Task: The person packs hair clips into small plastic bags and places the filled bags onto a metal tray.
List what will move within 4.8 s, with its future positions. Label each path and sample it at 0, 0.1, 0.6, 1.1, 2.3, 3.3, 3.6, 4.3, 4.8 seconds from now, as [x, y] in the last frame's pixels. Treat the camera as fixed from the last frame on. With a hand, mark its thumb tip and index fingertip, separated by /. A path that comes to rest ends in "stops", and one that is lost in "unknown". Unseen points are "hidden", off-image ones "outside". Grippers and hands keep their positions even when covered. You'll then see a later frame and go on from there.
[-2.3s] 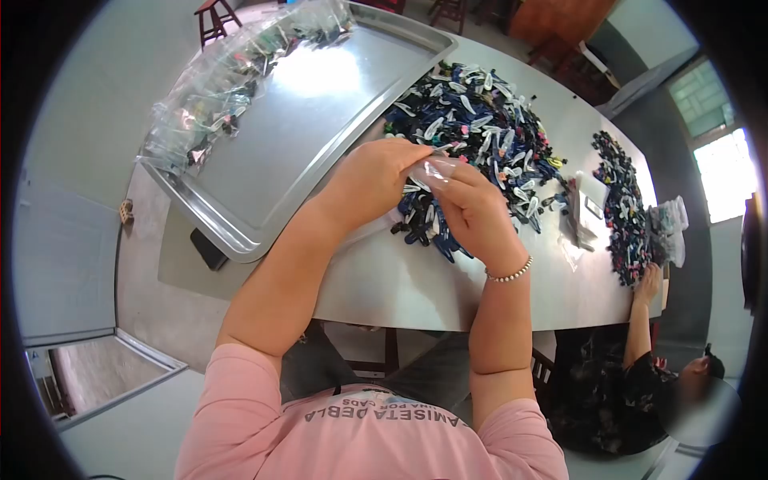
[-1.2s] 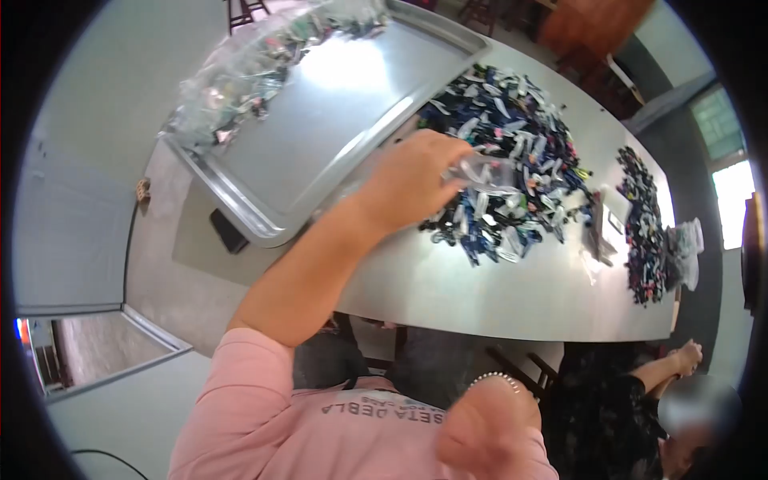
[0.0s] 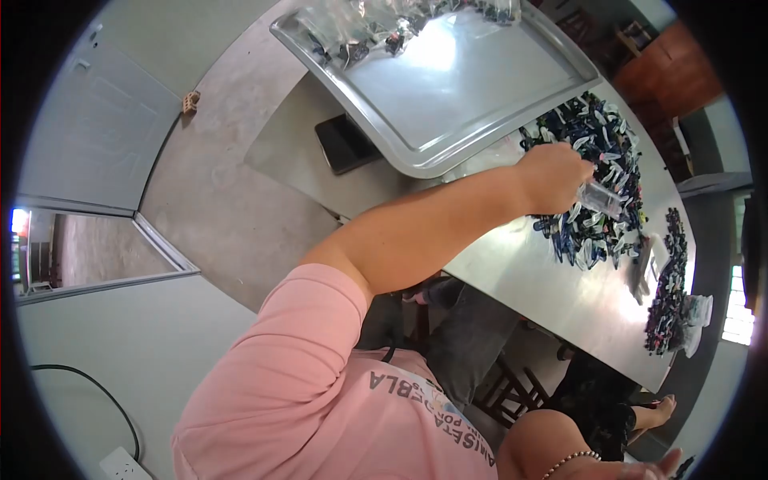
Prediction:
small clear plastic bag: [599, 198] [599, 197] [591, 200] [594, 197] [591, 178] [585, 181] [588, 186] [588, 178] [591, 170]
black hair clip: hidden hidden hidden hidden [588, 223] [612, 200] [609, 196] [579, 176] hidden
left hand: [573, 195]/[581, 184] [570, 197]/[578, 185] [570, 199]/[576, 184] [570, 197]/[576, 186] [574, 187]/[578, 166] [564, 179]/[578, 159] [566, 186]/[580, 163] [572, 184]/[581, 161] [577, 178]/[579, 151]
right hand: [554, 446]/[581, 421] [609, 478]/[634, 459] [480, 381]/[494, 364] [498, 469]/[539, 397] [586, 230]/[590, 223] [605, 203]/[616, 192] [602, 201]/[614, 190] [615, 206]/[616, 198] [552, 237]/[557, 221]

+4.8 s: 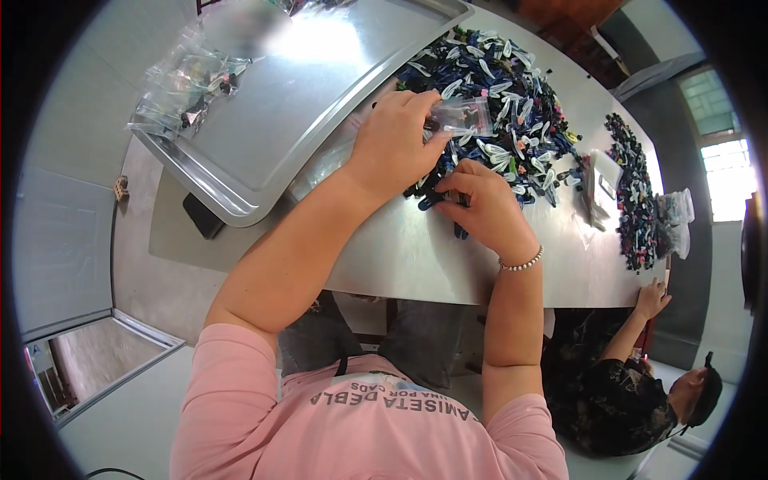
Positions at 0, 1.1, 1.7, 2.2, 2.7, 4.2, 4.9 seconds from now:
small clear plastic bag: [460, 118] [459, 124] [454, 118] [454, 120] [462, 135] [231, 90] [184, 115]
left hand: [444, 134]/[436, 102] [442, 144]/[441, 107] [436, 136]/[431, 98] [436, 137]/[433, 99] [438, 147]/[447, 111] [238, 60]/[239, 58] [356, 206]/[354, 178]
right hand: [443, 209]/[442, 191] [498, 154]/[497, 146] [423, 198]/[415, 182] [414, 205]/[405, 189] [498, 146]/[502, 127] [499, 142]/[495, 133] [492, 143]/[487, 136]

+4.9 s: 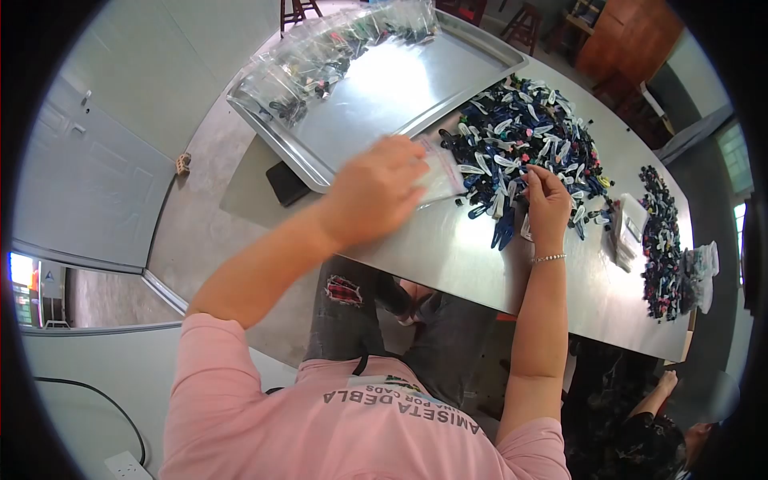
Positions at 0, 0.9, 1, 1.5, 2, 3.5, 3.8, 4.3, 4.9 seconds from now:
small clear plastic bag: hidden [448, 169] [471, 163] [520, 158] [514, 170] [497, 181] [504, 164] [498, 149] [495, 150]
left hand: [420, 192]/[422, 170] [444, 172]/[439, 170] [455, 171]/[452, 169] [513, 163]/[507, 163] [506, 168]/[503, 166] [490, 189]/[501, 168] [487, 173]/[489, 154] [484, 162]/[479, 143] [476, 158]/[475, 135]
right hand: [531, 172]/[527, 166] [529, 174]/[525, 166] [526, 173]/[523, 163] [530, 174]/[541, 158] [526, 182]/[532, 178] [502, 204]/[493, 187] [522, 183]/[529, 159] [526, 160]/[535, 140] [525, 156]/[527, 142]

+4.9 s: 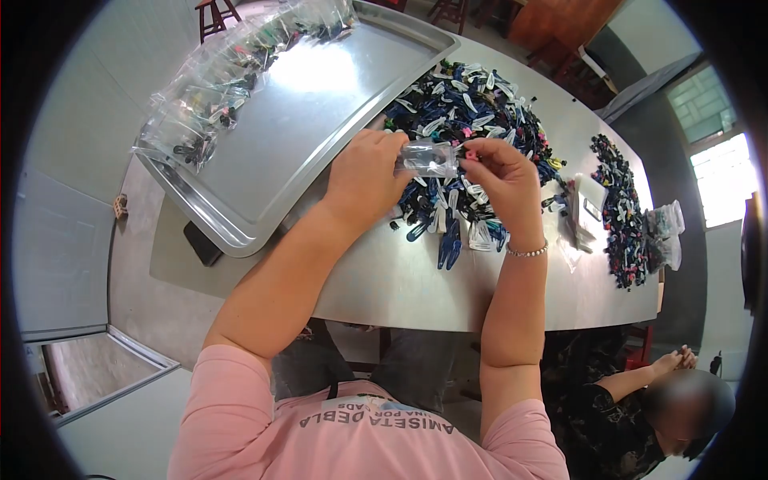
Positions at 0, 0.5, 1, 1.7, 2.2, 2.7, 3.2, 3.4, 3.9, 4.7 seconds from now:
small clear plastic bag: [428, 160] [428, 157] [429, 158] [429, 160] [430, 168] [444, 155] [407, 127] [420, 143] [209, 122] [193, 144]
small pink hair clip: [470, 155] hidden hidden hidden hidden [410, 158] [420, 154] [419, 187] [227, 128] [206, 145]
dark blue snap hair clip: hidden hidden hidden hidden [452, 172] [433, 152] [407, 165] hidden hidden hidden
left hand: [408, 173]/[403, 146] [415, 174]/[408, 144] [417, 176]/[409, 146] [412, 179]/[407, 149] [418, 182]/[417, 152] [432, 177]/[426, 145] [410, 128]/[423, 130] [406, 143]/[420, 148] [196, 127]/[194, 121] [360, 235]/[353, 219]
right hand: [465, 163]/[466, 145] [471, 174]/[470, 164] [468, 185]/[467, 170] [493, 148]/[490, 151] [457, 177]/[451, 160] [491, 145]/[482, 138] [475, 148]/[467, 141] [478, 146]/[469, 140] [468, 149]/[459, 144] [459, 155]/[451, 150]

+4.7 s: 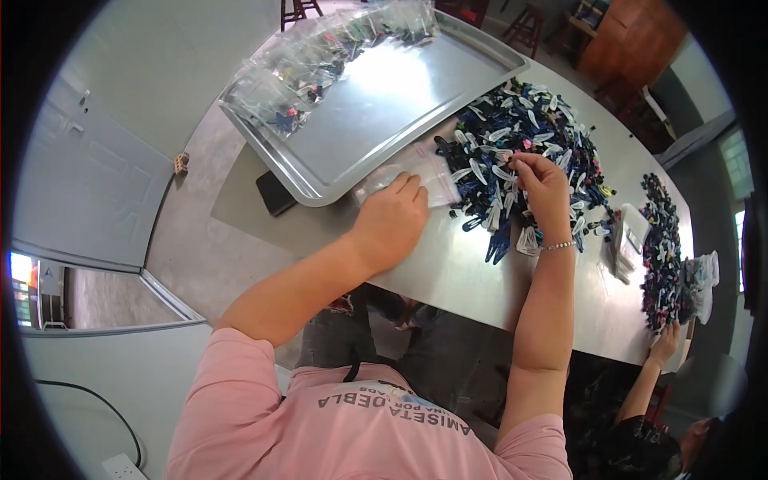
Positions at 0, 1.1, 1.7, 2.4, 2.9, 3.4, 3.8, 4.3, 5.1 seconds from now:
small clear plastic bag: hidden [509, 159] [511, 157] [516, 157] [511, 171] [507, 177] [500, 168] [493, 134] [494, 141]
left hand: [422, 214]/[419, 198] [496, 142]/[492, 146] [497, 173]/[495, 176] [501, 170]/[499, 163] [498, 185]/[511, 167] [494, 201]/[509, 168] [501, 194]/[506, 168] [494, 157]/[482, 143] [495, 160]/[485, 151]
right hand: [518, 162]/[512, 156] [541, 159]/[549, 143] [545, 153]/[545, 140] [513, 166]/[517, 157] [499, 189]/[499, 174] [498, 201]/[490, 182] [506, 181]/[501, 171] [480, 217]/[471, 194] [543, 188]/[544, 177]

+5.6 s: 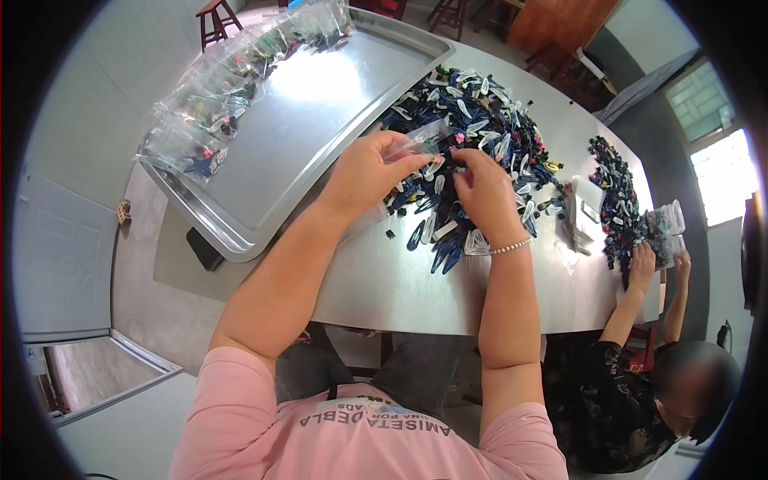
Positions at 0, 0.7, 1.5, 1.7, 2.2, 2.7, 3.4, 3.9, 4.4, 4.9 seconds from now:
small clear plastic bag: [421, 140] [420, 147] [440, 159] [440, 161] [421, 140] [414, 136] [444, 161] [445, 161] [437, 153] [418, 141]
small black claw clip: hidden hidden hidden hidden hidden hidden [482, 153] [507, 155] [469, 148] hidden
left hand: [419, 163]/[411, 155] [424, 167]/[418, 157] [441, 187]/[436, 169] [440, 188]/[436, 171] [428, 154]/[428, 157] [418, 135]/[421, 152] [441, 181]/[440, 179] [443, 185]/[440, 178] [441, 179]/[442, 177] [421, 145]/[427, 155]
right hand: [459, 174]/[459, 153] [462, 170]/[464, 159] [469, 161]/[460, 145] [466, 162]/[456, 146] [456, 184]/[456, 169] [455, 191]/[456, 176] [484, 160]/[484, 144] [513, 161]/[511, 145] [475, 159]/[473, 149] [472, 190]/[475, 182]

